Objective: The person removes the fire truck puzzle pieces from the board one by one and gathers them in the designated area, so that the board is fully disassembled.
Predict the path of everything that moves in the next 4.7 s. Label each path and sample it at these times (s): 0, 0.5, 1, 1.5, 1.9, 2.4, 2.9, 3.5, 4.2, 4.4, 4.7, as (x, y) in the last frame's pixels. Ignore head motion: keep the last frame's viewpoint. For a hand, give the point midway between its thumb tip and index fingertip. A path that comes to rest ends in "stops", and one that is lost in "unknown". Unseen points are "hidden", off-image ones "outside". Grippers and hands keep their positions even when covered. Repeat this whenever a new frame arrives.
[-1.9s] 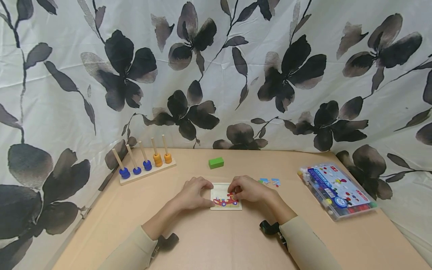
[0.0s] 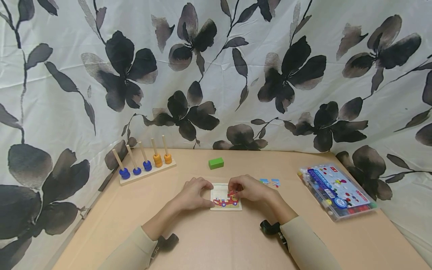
red and yellow puzzle piece: (234, 195) (234, 195) (234, 193) (236, 192) (241, 189) (248, 187) (255, 185) (264, 184) (273, 187) (276, 189) (278, 192)
right hand: (230, 196) (231, 195) (232, 195) (235, 193) (240, 189) (249, 187) (255, 185) (264, 183) (273, 184) (276, 186) (277, 188)

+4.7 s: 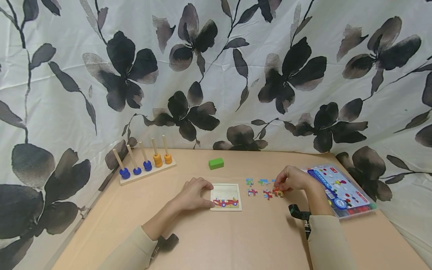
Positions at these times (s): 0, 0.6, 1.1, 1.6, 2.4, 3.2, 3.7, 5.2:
right hand: (277, 189) (277, 191) (277, 191) (277, 191) (275, 189) (260, 180) (252, 181) (228, 191)

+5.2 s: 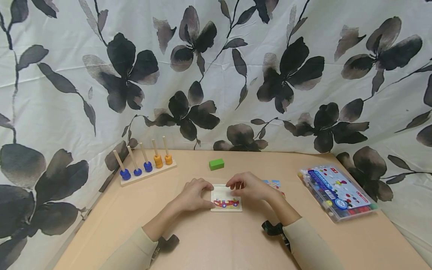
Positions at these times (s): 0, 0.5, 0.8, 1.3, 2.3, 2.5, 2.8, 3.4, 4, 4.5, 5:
red and white puzzle piece: (217, 203) (217, 203) (217, 203) (217, 203) (218, 203) (218, 203) (218, 203) (218, 202) (219, 201) (220, 200) (229, 192)
right hand: (228, 192) (222, 197) (220, 199) (218, 203) (217, 204) (217, 205) (217, 204) (217, 204) (218, 200) (219, 198) (229, 190)

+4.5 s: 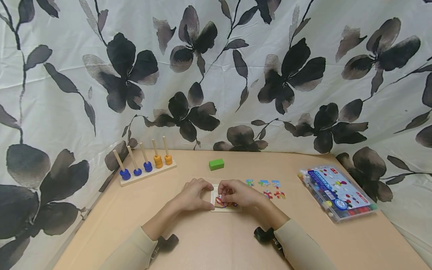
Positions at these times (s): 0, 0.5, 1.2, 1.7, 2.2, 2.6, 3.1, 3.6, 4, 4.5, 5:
red and white puzzle piece: (220, 200) (228, 193) (246, 186) (252, 188) (253, 192) (253, 195) (253, 197) (254, 200) (254, 203) stops
right hand: (219, 198) (229, 191) (246, 185) (252, 187) (255, 191) (255, 194) (254, 196) (254, 198) (253, 200) stops

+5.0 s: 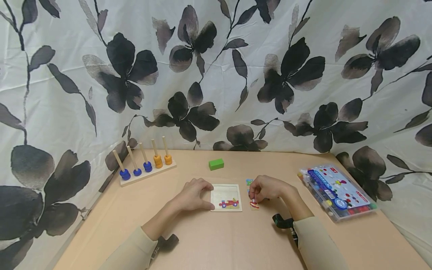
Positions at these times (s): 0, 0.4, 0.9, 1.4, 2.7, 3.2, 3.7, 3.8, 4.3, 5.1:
right hand: (253, 201) (252, 200) (246, 195) (239, 189) (226, 202) (224, 206) stops

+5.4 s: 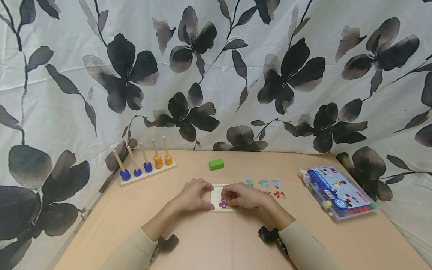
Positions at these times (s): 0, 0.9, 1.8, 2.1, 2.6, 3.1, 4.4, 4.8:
red puzzle piece with blue wheel: (225, 204) (232, 198) (246, 198) (253, 199) (262, 199) (267, 202) (269, 206) (269, 205)
right hand: (224, 205) (232, 197) (246, 195) (254, 196) (263, 197) (266, 199) (268, 202) (267, 203)

